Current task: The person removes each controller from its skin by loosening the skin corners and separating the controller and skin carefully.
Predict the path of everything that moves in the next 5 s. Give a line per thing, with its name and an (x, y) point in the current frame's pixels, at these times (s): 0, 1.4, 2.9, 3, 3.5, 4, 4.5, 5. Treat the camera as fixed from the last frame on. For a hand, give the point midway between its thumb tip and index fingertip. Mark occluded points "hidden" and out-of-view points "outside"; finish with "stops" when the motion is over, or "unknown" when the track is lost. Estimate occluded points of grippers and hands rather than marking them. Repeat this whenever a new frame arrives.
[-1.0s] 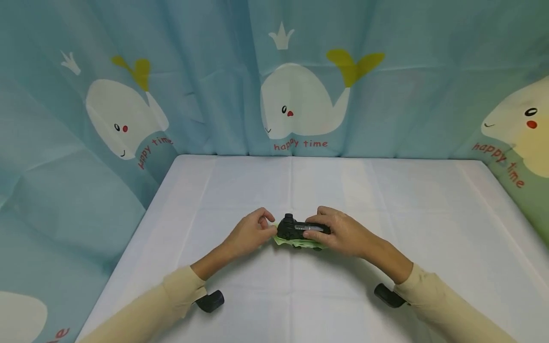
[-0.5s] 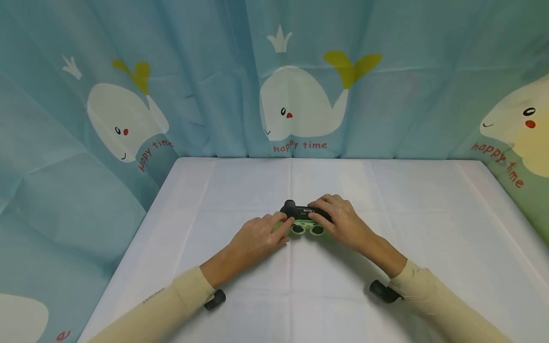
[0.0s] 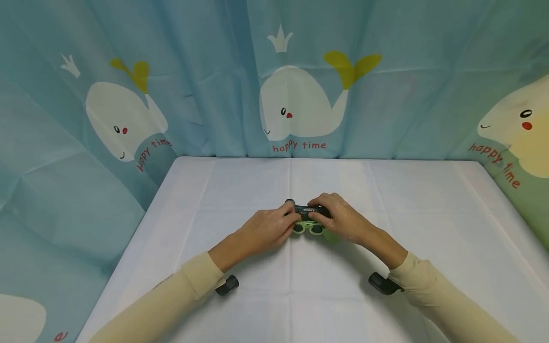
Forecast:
black game controller: (307, 212) (307, 233) (302, 230) (303, 230) (309, 232) stops
light green silicone controller skin: (307, 228) (307, 240) (301, 239) (301, 240) (298, 244) (312, 243) stops
left hand: (296, 223) (300, 234) (298, 238) (298, 238) (300, 238) (306, 242) stops
right hand: (308, 212) (302, 232) (305, 241) (306, 243) (309, 248) (320, 237) (321, 243) (324, 237)

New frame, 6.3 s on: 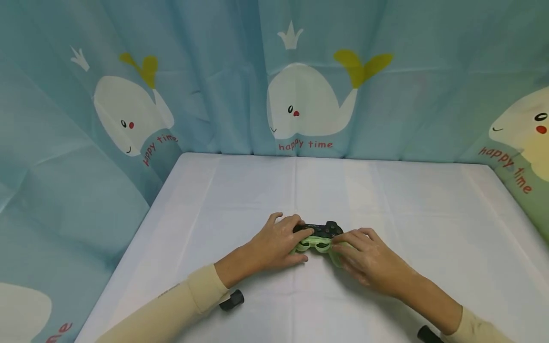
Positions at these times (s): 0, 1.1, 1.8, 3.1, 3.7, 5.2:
light green silicone controller skin: (316, 245) (326, 247) (327, 247) (316, 247) (317, 244) (319, 249)
left hand: (311, 246) (324, 239) (320, 236) (292, 240) (292, 239) (289, 245)
right hand: (334, 252) (345, 249) (347, 247) (321, 226) (307, 228) (307, 226)

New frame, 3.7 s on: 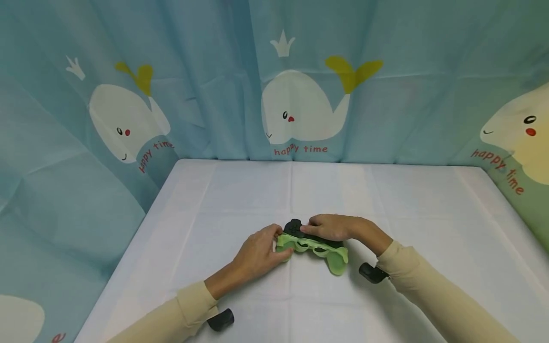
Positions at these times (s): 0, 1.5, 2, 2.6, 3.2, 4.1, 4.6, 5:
black game controller: (313, 237) (313, 239) (314, 236) (313, 236) (307, 234) (306, 230) (305, 221) (307, 218)
left hand: (288, 243) (284, 249) (287, 247) (282, 254) (279, 254) (277, 254) (277, 245) (281, 241)
right hand: (303, 232) (302, 230) (336, 246) (340, 263) (334, 251) (338, 254) (336, 249) (337, 246)

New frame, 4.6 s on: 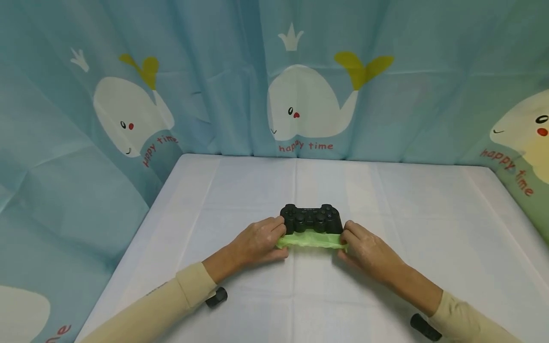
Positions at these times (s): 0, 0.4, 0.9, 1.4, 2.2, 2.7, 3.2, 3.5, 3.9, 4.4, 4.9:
black game controller: (311, 219) (312, 216) (316, 210) (324, 213) stops
light green silicone controller skin: (311, 240) (313, 236) (314, 229) (308, 246) (308, 241) (308, 240) (304, 248) (306, 257) (309, 249) (307, 254) (305, 254)
left hand: (282, 243) (285, 239) (293, 233) (296, 251) (298, 236) (293, 233) (290, 237) (294, 240) (318, 240) (314, 240) (311, 244)
right hand: (341, 248) (342, 245) (336, 234) (331, 246) (319, 241) (327, 239) (325, 246) (327, 245) (326, 238) stops

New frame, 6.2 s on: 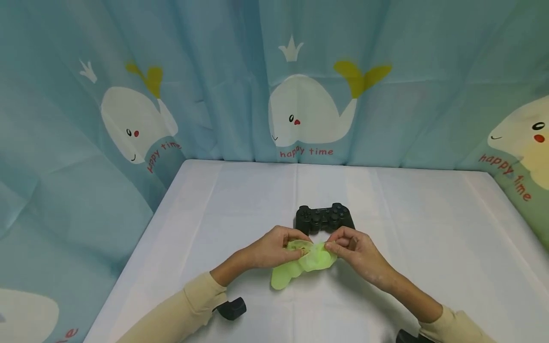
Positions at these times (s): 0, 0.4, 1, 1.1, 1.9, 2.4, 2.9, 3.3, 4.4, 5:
light green silicone controller skin: (304, 260) (304, 255) (309, 241) (308, 241) (307, 256) (302, 247) (306, 251) (306, 252) (310, 255) (349, 265)
left hand: (308, 250) (317, 250) (311, 235) (312, 234) (317, 253) (314, 241) (305, 233) (304, 243) (286, 257) (322, 262)
right hand: (326, 246) (329, 234) (327, 235) (326, 234) (323, 237) (325, 238) (327, 245) (330, 244) (333, 238) (370, 252)

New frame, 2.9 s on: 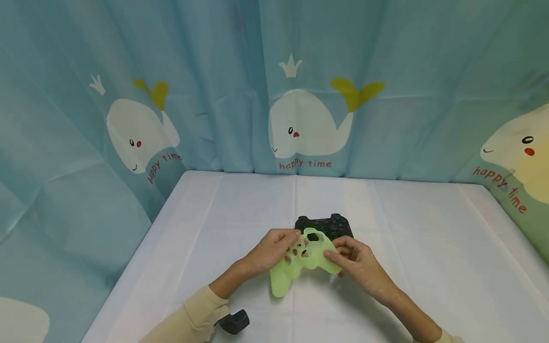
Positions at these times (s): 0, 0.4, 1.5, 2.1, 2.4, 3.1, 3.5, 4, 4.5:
light green silicone controller skin: (305, 258) (305, 260) (309, 264) (348, 274) (372, 265) (403, 231) (410, 242) stops
left hand: (304, 241) (303, 251) (285, 266) (321, 271) (346, 260) (382, 229) (385, 240) (337, 219) (293, 223)
right hand: (326, 253) (329, 252) (332, 247) (369, 261) (394, 253) unknown

